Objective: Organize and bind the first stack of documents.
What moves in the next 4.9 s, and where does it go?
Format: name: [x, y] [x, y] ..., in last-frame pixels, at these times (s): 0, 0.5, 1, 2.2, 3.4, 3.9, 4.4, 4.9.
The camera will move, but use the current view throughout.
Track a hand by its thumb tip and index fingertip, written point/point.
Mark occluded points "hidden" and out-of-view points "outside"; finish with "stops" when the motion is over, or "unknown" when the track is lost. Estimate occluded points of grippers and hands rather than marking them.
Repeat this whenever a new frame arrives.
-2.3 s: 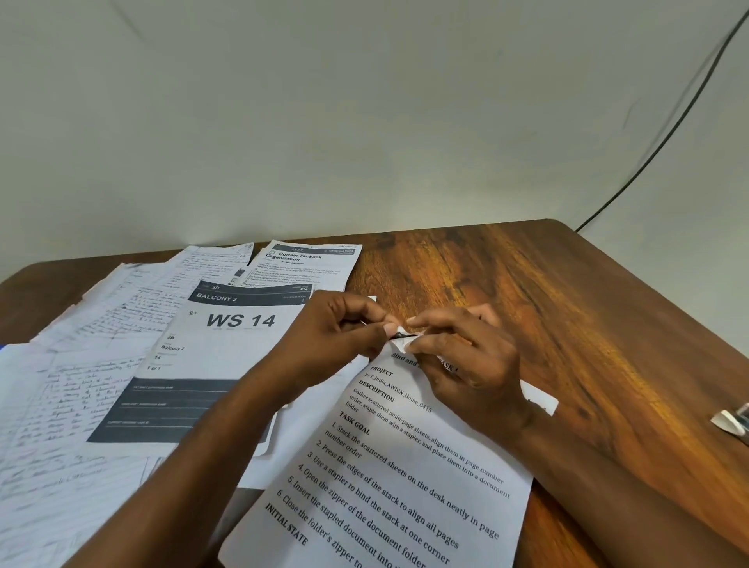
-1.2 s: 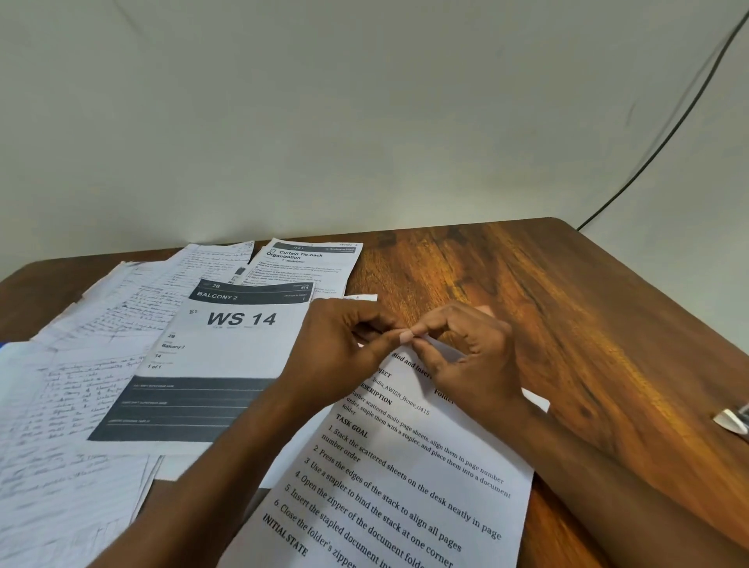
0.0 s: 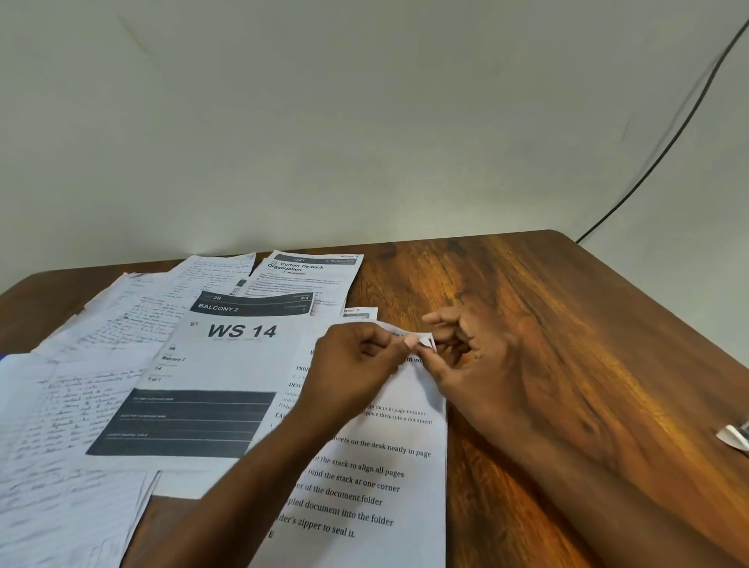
stack of printed task sheets: [360, 443] [361, 446] [359, 446] [356, 450] [356, 455] [360, 455] [415, 397] [417, 363]
left hand: [415, 337]/[405, 352] [408, 343]/[405, 353] [417, 346]/[410, 345] [410, 350]/[411, 346] [408, 344]/[402, 337] [413, 357]/[408, 321] [386, 360]/[328, 304] [369, 345]/[368, 323]
right hand: [414, 346]/[429, 319] [412, 356]/[421, 331] [411, 353]/[419, 323] [409, 353]/[416, 317] [413, 346]/[418, 338] [425, 343]/[425, 331] [491, 292]/[505, 281] [519, 276]/[519, 273]

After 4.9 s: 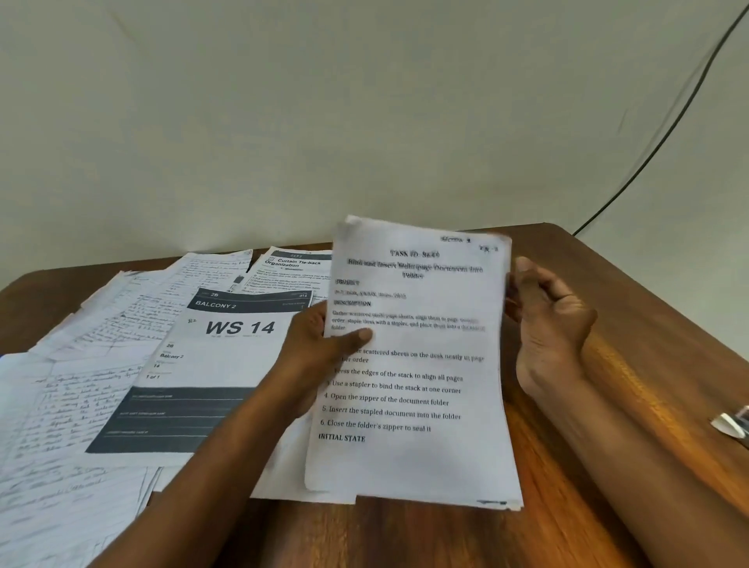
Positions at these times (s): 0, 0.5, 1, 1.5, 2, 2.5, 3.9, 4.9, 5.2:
stack of printed task sheets: [415, 357] [329, 305] [334, 325] [350, 328] [432, 306] [452, 302] [449, 296] stops
left hand: [368, 340]/[366, 318] [300, 302]/[291, 283] [295, 318]/[289, 301] [318, 324]/[311, 304] [389, 334]/[387, 315] [414, 342]/[412, 310] [422, 358]/[419, 296] [412, 370]/[421, 301] [408, 368]/[417, 297]
right hand: [516, 269]/[516, 267] [449, 321]/[440, 316] [448, 354]/[431, 319] [443, 353]/[434, 336] [470, 330]/[466, 315] [478, 331]/[472, 314] [473, 325]/[464, 308] [467, 328]/[460, 312] [466, 328]/[460, 310]

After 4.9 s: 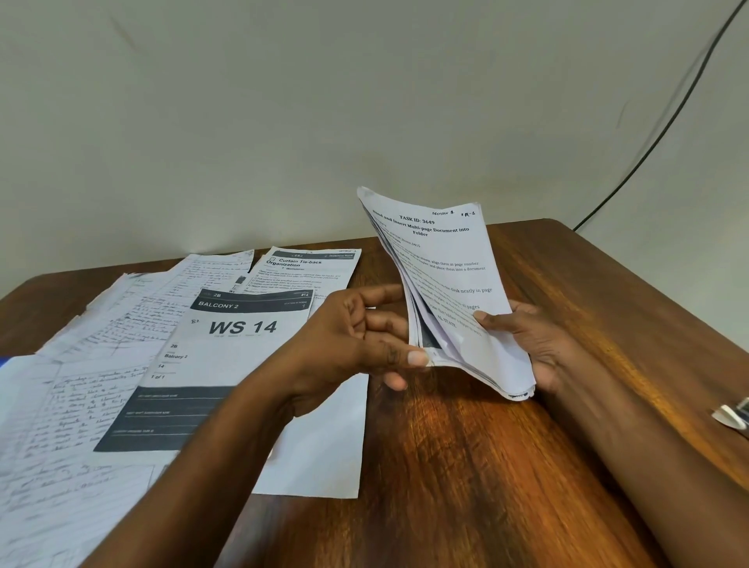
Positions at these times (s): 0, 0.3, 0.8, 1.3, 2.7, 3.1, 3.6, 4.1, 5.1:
stack of printed task sheets: [452, 293] [452, 293] [457, 290] [463, 284] [463, 285] [467, 274] [475, 264] [470, 266] [478, 264]
left hand: [422, 363]/[428, 296] [418, 362]/[424, 292] [420, 346]/[423, 319] [407, 327]/[425, 314] [408, 330]/[421, 312] [404, 330]/[405, 312] [413, 325]/[412, 307] [411, 319]/[410, 303] [428, 322]/[418, 309]
right hand: [473, 323]/[466, 307] [473, 322]/[466, 306] [476, 319]/[468, 301] [481, 313]/[477, 297] [480, 315]/[475, 298] [485, 306]/[482, 288] [493, 298]/[493, 280] [489, 300]/[488, 283] [495, 299]/[496, 281]

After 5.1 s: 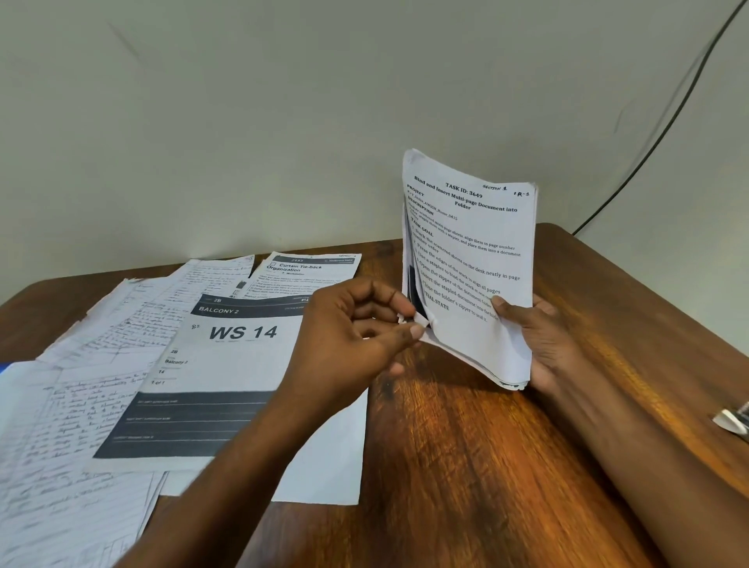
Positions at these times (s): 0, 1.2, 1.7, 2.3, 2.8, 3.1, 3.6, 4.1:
stack of printed task sheets: [470, 269] [477, 259] [481, 248] [441, 251] [453, 229] [452, 261] [436, 258] [438, 295]
left hand: [419, 327]/[409, 314] [406, 318]/[409, 316] [381, 318]/[373, 300] [398, 343]/[370, 305] [399, 307]/[391, 291] [397, 355]/[395, 333] [383, 356]/[387, 328] [320, 304]/[340, 279]
right hand: [489, 304]/[489, 285] [500, 294]/[503, 275] [508, 286]/[514, 267] [484, 289]/[485, 269] [473, 282]/[486, 264] [451, 312]/[467, 291] [442, 335]/[449, 314] [547, 267]/[533, 247]

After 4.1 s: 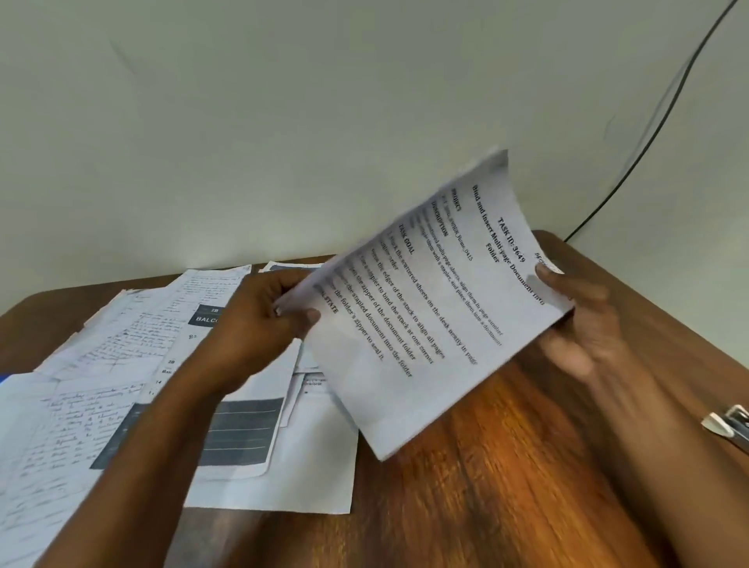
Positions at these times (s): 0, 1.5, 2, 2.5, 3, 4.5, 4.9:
stack of printed task sheets: [427, 305] [411, 293] [373, 283] [353, 320] [337, 344] [331, 361] [324, 360]
small metal stapler: [729, 426] [729, 426] [729, 426] [729, 426] [729, 426] [728, 424] [582, 400]
left hand: [312, 314]/[330, 289] [352, 336]/[338, 307] [319, 329]/[306, 304] [301, 355]/[286, 325] [434, 411]/[415, 351] [411, 391]/[415, 379] [402, 395]/[407, 374]
right hand: [535, 275]/[520, 256] [472, 315]/[478, 288] [462, 338]/[459, 323] [453, 354]/[455, 346] [448, 362]/[444, 356] [711, 468]/outside [557, 418]/[578, 399]

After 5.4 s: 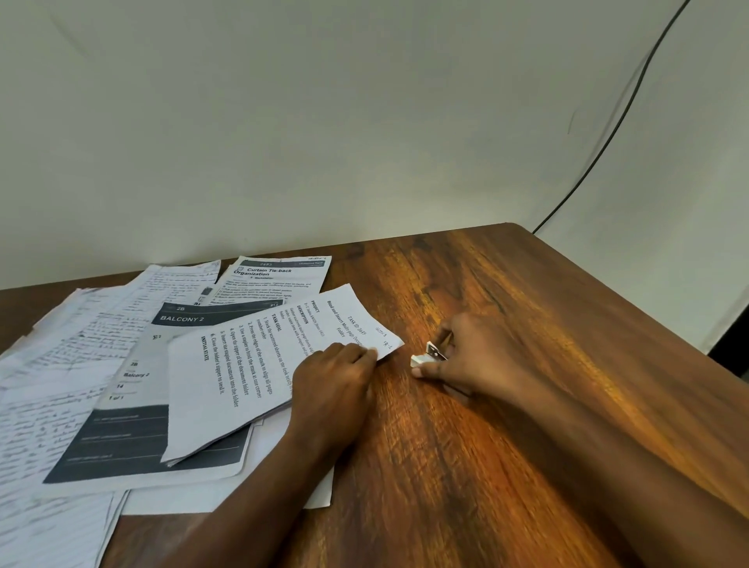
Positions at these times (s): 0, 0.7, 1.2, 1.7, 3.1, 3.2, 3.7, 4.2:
stack of printed task sheets: [276, 363] [273, 360] [283, 358] [278, 365] [286, 374] stops
small metal stapler: [438, 360] [414, 354] [422, 368] [415, 373] [427, 375] stops
left hand: [365, 373]/[369, 359] [359, 364]/[364, 349] [374, 372]/[371, 353] [379, 374]/[370, 367] stops
right hand: [411, 368]/[429, 346] [391, 361]/[402, 348] [398, 332]/[389, 364] [391, 335]/[386, 371] [398, 336]/[392, 368] [397, 335]/[393, 367] [398, 331]/[397, 366] [395, 335]/[389, 357]

